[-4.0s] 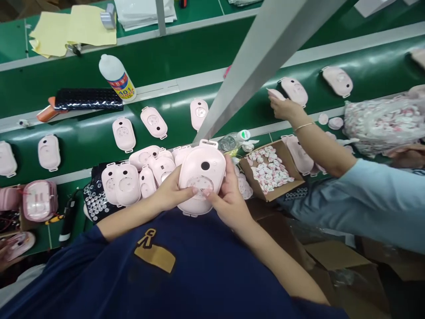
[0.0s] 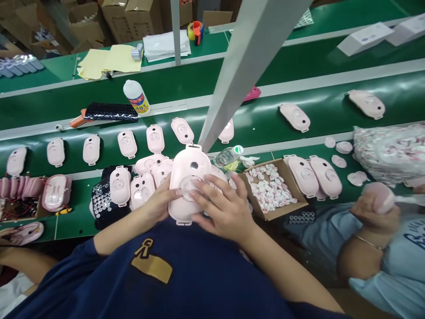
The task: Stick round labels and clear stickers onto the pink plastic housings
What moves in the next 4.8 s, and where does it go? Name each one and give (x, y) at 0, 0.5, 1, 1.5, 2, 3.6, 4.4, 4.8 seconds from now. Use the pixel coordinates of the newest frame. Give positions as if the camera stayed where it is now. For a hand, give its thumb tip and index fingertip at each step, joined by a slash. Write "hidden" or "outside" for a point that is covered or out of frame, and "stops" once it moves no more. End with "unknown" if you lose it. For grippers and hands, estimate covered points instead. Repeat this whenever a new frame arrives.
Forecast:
pink plastic housing: (189, 184) (176, 186) (160, 178) (147, 171) (152, 174) (124, 138) stops
pink plastic housing: (91, 149) (91, 149) (91, 149) (91, 149) (91, 149) hidden (160, 166) (166, 175)
left hand: (186, 190)/(188, 168) (184, 191)/(184, 173) (178, 185)/(174, 170) (163, 179)/(164, 166) (172, 188)/(172, 170) unknown
right hand: (192, 213)/(189, 195) (198, 205)/(183, 198) (181, 190)/(179, 184) (198, 197)/(191, 201) (179, 189)/(192, 155) (239, 195)/(238, 190) (219, 191)/(211, 190) (183, 197)/(169, 185)

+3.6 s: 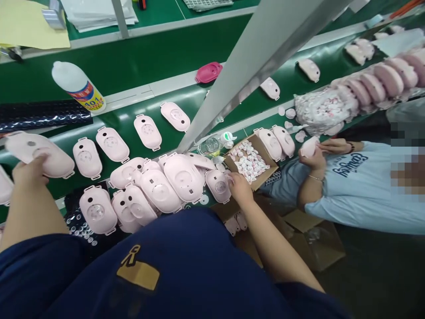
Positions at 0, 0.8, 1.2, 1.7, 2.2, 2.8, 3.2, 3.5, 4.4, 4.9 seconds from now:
pink plastic housing: hidden (155, 185) (174, 198) (175, 200) (173, 196) (180, 193) (177, 193) (176, 192) (51, 161) (72, 162)
right hand: (229, 179)/(225, 174) (221, 187)/(212, 187) (194, 212)/(174, 205) (202, 212)/(181, 213) (189, 206)/(186, 214) (185, 198)/(202, 154) (184, 199)/(198, 156) (183, 198)/(197, 156) (216, 188)/(216, 172) (223, 196)/(222, 187)

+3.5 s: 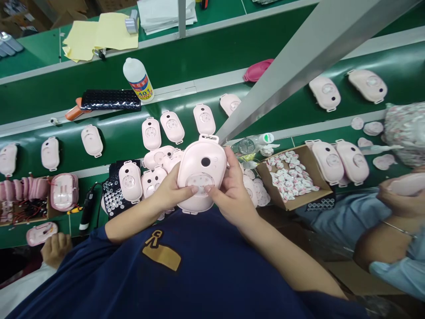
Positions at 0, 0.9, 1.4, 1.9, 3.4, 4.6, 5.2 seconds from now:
pink plastic housing: (201, 175) (109, 129) (120, 135) (134, 142) stops
pink plastic housing: (92, 140) (92, 140) (92, 140) hidden (152, 205) (146, 186) (146, 186)
black sheet of round stickers: (114, 196) (114, 196) (114, 196) (114, 196) (114, 196) (129, 200) (107, 187)
left hand: (200, 188)/(195, 160) (116, 127)/(114, 128) (118, 132)/(114, 134) unknown
right hand: (206, 184)/(229, 146) (242, 186)/(245, 171) (248, 198)/(248, 191) (236, 198)/(235, 192) (244, 223)/(233, 213) (167, 215)/(170, 208) (162, 216)/(152, 214)

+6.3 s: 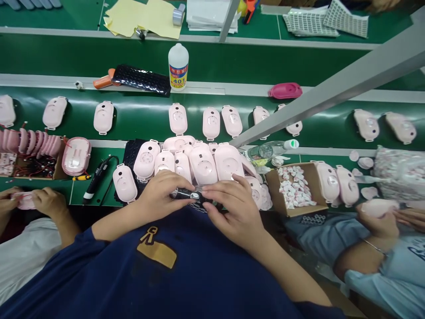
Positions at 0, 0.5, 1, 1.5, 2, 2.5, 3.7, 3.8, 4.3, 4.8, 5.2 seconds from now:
black sheet of round stickers: (191, 195) (208, 199) (210, 180) (217, 178) (215, 177) (213, 176) (210, 173) (204, 176) (198, 193) (196, 178) (201, 178)
left hand: (196, 199)/(193, 190) (198, 204)/(201, 196) (205, 184)/(210, 170) (218, 179)/(220, 166) (215, 176)/(218, 165) (212, 175)/(214, 164) (207, 177)/(209, 167) (205, 181)/(208, 176) (199, 197)/(202, 188) (204, 179)/(204, 170) (205, 178)/(198, 174)
right hand: (205, 199)/(203, 198) (250, 179)/(246, 179) (238, 182)/(235, 181) (239, 182)/(235, 181) (236, 183)/(232, 181) (238, 181)/(234, 180) (214, 177)/(213, 172) (210, 180)/(208, 178) (201, 180)/(204, 185) (211, 156)/(209, 158) (206, 160)/(203, 160)

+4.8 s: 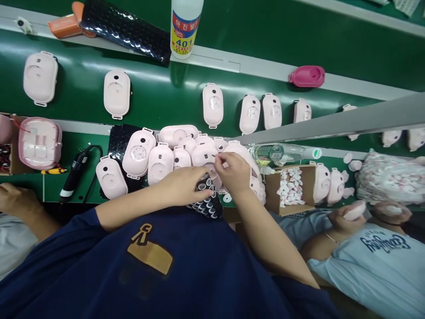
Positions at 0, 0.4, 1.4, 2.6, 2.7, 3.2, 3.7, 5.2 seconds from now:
black sheet of round stickers: (206, 198) (207, 195) (208, 195) (183, 198) (185, 206) (180, 210) (174, 206) (177, 206)
left hand: (211, 193)/(210, 178) (210, 187)/(201, 179) (209, 187)/(205, 175) (184, 206)/(181, 174) (183, 203)/(182, 191) (177, 202)/(176, 193) (171, 195)/(165, 190) (171, 196)/(165, 191)
right hand: (219, 159)/(216, 161) (211, 161)/(207, 160) (211, 158)/(207, 160) (189, 207)/(193, 194) (190, 209)/(192, 199) (192, 171)/(190, 174) (162, 158)/(163, 161) (162, 159)/(164, 163)

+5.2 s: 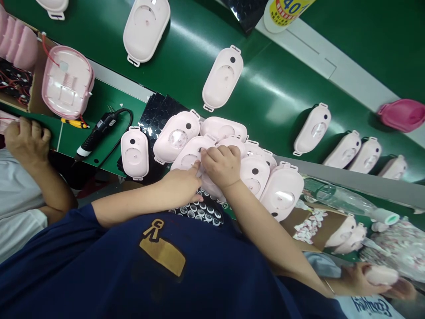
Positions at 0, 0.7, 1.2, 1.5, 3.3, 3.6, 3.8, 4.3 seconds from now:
black sheet of round stickers: (201, 209) (201, 207) (197, 204) (207, 208) (196, 193) stops
left hand: (200, 199)/(192, 189) (200, 197)/(193, 186) (202, 196)/(196, 184) (200, 206)/(201, 195) (217, 97)/(215, 70) (290, 188)/(287, 172) (317, 220)/(323, 208) (348, 267)/(332, 244)
right hand: (203, 152)/(201, 156) (203, 155)/(202, 155) (203, 162)/(199, 149) (246, 190)/(224, 176) (364, 272)/(356, 253) (315, 243)/(310, 232) (322, 230)/(317, 218) (316, 212)/(304, 204)

